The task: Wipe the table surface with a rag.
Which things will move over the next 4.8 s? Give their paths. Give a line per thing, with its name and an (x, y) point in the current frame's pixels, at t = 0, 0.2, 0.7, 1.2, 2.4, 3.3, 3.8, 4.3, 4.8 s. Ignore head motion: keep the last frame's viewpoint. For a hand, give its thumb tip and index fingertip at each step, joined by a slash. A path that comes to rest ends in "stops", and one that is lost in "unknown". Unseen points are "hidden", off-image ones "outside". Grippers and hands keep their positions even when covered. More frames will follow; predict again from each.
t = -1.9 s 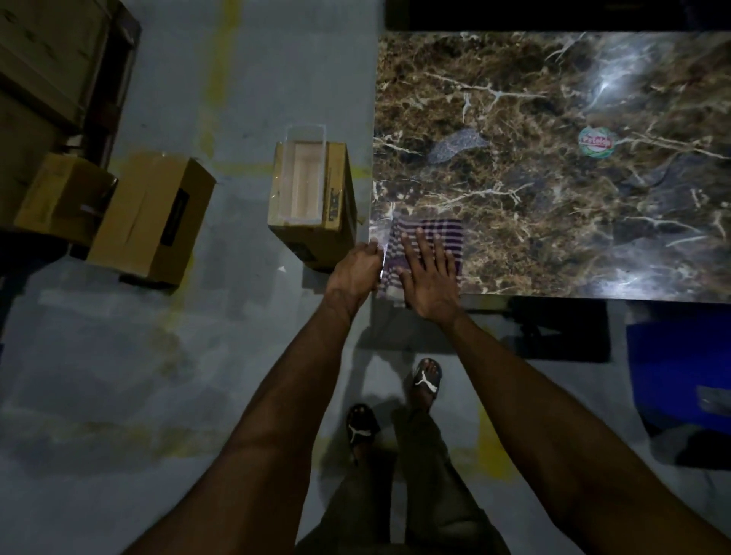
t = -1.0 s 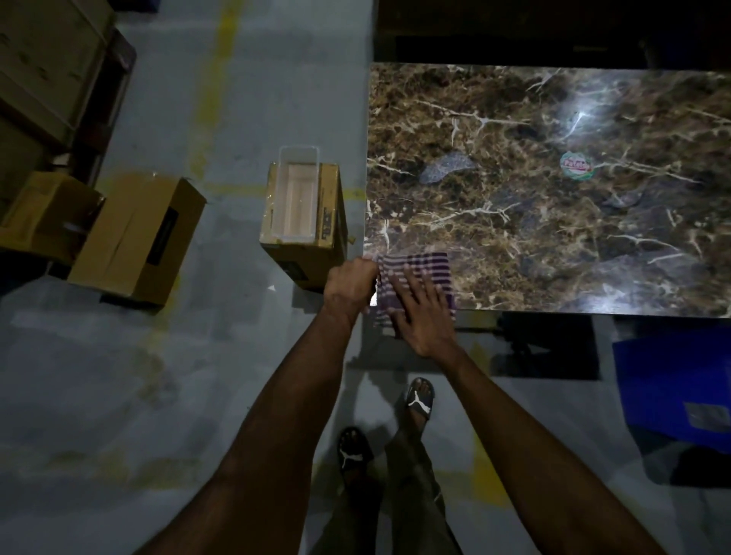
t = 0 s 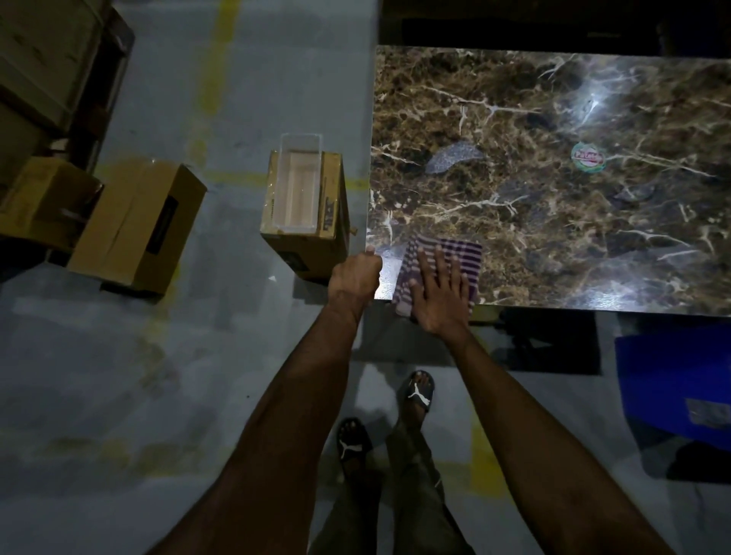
purple and white checked rag: (439, 275) (421, 282) (447, 286) (440, 271) (412, 245) (421, 218) (424, 219) (434, 249) (447, 272)
left hand: (365, 278)/(371, 268) (369, 276)/(374, 267) (365, 283)/(372, 270) (367, 307)/(370, 237) (366, 284)/(363, 223) (366, 287)/(361, 224) (364, 278)/(360, 225) (365, 274)/(383, 231) (368, 278)/(382, 233)
right hand: (416, 280)/(427, 252) (400, 295)/(406, 264) (426, 300)/(432, 271) (419, 281)/(421, 251) (394, 256)/(395, 228) (401, 224)/(407, 198) (401, 221)/(412, 198) (411, 254)/(419, 233) (425, 284)/(427, 255)

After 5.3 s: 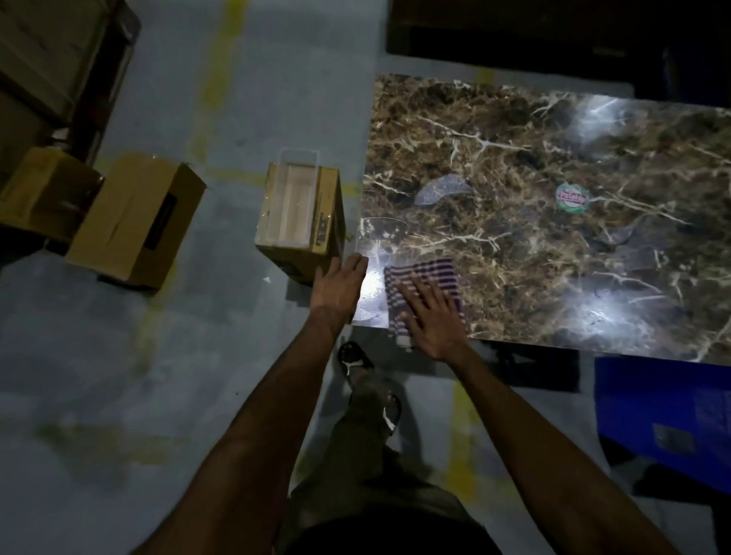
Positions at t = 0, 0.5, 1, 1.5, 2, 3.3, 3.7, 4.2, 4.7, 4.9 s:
purple and white checked rag: (424, 299) (404, 263) (401, 231) (401, 215) (387, 217) (389, 213) (400, 223) (425, 285) (443, 300) (430, 278)
left hand: (351, 292)/(361, 257) (350, 313)/(349, 253) (350, 297)/(351, 250) (353, 298)/(351, 239) (379, 300)/(360, 267) (371, 281)/(373, 266) (364, 289)/(373, 256) (378, 321)/(380, 254) (379, 317)/(377, 252) (379, 315)/(378, 252)
right hand: (405, 313)/(404, 283) (387, 274)/(385, 247) (382, 237)/(385, 213) (381, 223)/(386, 197) (369, 231)/(370, 204) (374, 231)/(372, 204) (385, 239)/(385, 211) (412, 304)/(411, 274) (424, 313)/(428, 284) (408, 287)/(417, 260)

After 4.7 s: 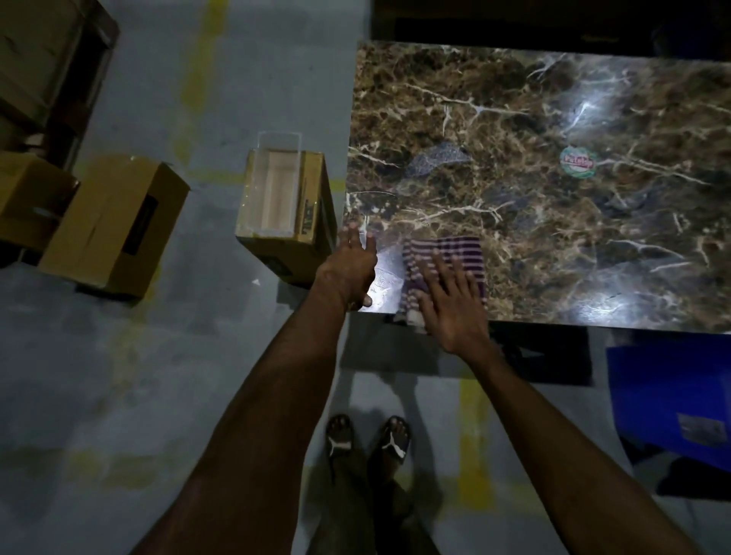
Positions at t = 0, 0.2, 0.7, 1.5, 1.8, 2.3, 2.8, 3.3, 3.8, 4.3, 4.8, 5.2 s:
purple and white checked rag: (443, 278) (427, 254) (412, 274) (417, 260) (453, 268) (442, 226) (430, 183) (419, 165) (416, 157) (405, 154) (410, 150) (438, 135)
left hand: (372, 301)/(366, 228) (372, 299)/(367, 228) (368, 298)/(366, 230) (369, 297)/(366, 232) (373, 299)/(362, 244) (366, 241)/(357, 236) (358, 197)/(349, 175) (357, 194)/(349, 174) (359, 197)/(350, 176) (357, 197)/(349, 174) (357, 198)/(351, 175) (356, 181)/(350, 154)
right hand: (422, 293)/(425, 261) (402, 266)/(411, 236) (390, 288)/(394, 255) (394, 266)/(402, 236) (432, 276)/(437, 248) (420, 234)/(430, 205) (408, 194)/(415, 165) (396, 174)/(401, 148) (393, 166)/(397, 140) (384, 164)/(386, 138) (389, 160)/(392, 135) (414, 142)/(421, 121)

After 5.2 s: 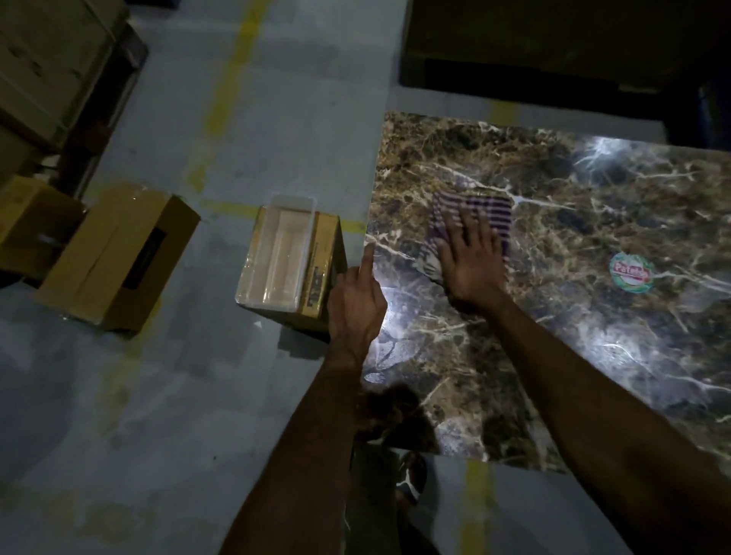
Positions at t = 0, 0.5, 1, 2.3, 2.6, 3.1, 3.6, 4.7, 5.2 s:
purple and white checked rag: (469, 233) (454, 235) (431, 226) (447, 214) (420, 239) (414, 218) (430, 200) (426, 142) (432, 127)
left hand: (371, 279)/(366, 245) (369, 278)/(366, 243) (368, 276)/(364, 246) (366, 269)/(363, 248) (364, 267)/(361, 247) (368, 226)/(368, 203) (368, 208)/(364, 193) (370, 211)/(365, 189) (372, 217)/(367, 186)
right hand: (442, 240)/(451, 212) (427, 242)/(434, 212) (405, 230)/(412, 200) (423, 219)/(430, 191) (404, 251)/(403, 218) (399, 233)/(396, 203) (415, 213)/(413, 184) (405, 148)/(411, 125) (409, 130)/(417, 112)

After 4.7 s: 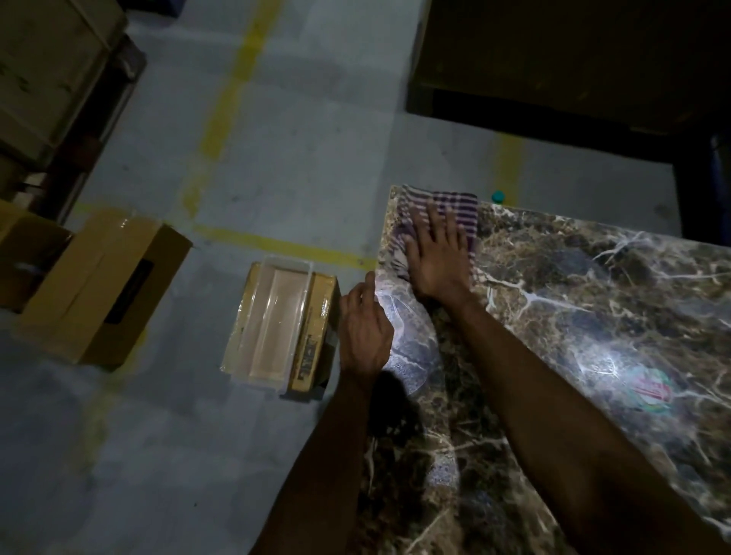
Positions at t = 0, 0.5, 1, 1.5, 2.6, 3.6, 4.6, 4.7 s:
purple and white checked rag: (435, 230) (442, 213) (465, 216) (476, 227) (489, 255) (487, 353) (490, 438) (453, 432)
left hand: (370, 304)/(366, 276) (372, 308)/(368, 272) (375, 307)/(373, 269) (387, 309)/(388, 274) (388, 308)/(390, 278) (376, 423)/(379, 388) (380, 429)/(379, 393) (380, 428)/(379, 392)
right hand: (411, 236)/(419, 208) (417, 218)/(427, 192) (437, 219)/(448, 191) (450, 231)/(460, 202) (457, 257)/(471, 229) (458, 356)/(470, 321) (457, 441)/(471, 399) (425, 442)/(437, 399)

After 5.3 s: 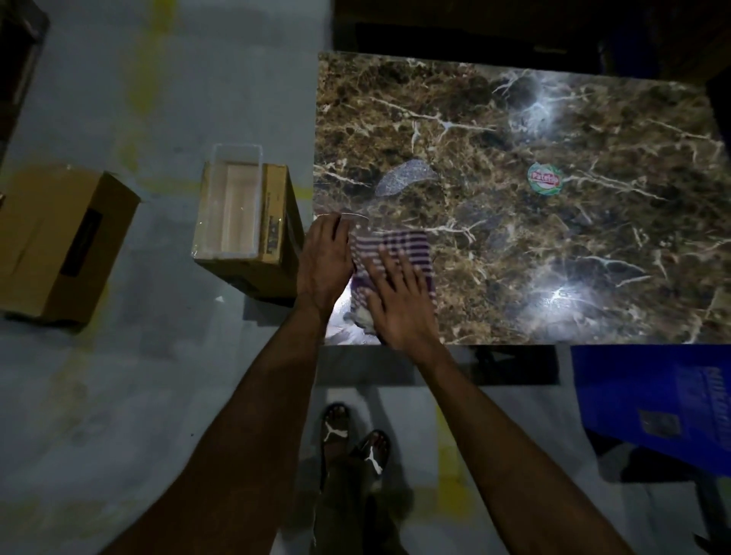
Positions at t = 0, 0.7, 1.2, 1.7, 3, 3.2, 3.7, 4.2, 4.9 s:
purple and white checked rag: (393, 277) (464, 285) (468, 288) (474, 290) (474, 308) (475, 266) (468, 253) (474, 245) (452, 248)
left hand: (345, 240)/(343, 221) (376, 292)/(370, 260) (378, 296)/(373, 262) (390, 299)/(378, 259) (398, 303)/(394, 251) (399, 304)/(395, 250) (396, 307)/(389, 233) (395, 311)/(391, 229) (393, 270)/(391, 182)
right hand: (373, 290)/(374, 256) (435, 296)/(446, 264) (441, 292)/(454, 264) (447, 299)/(459, 268) (455, 326)/(452, 292) (451, 269)/(459, 240) (444, 259)/(451, 229) (451, 252)/(459, 223) (437, 266)/(434, 233)

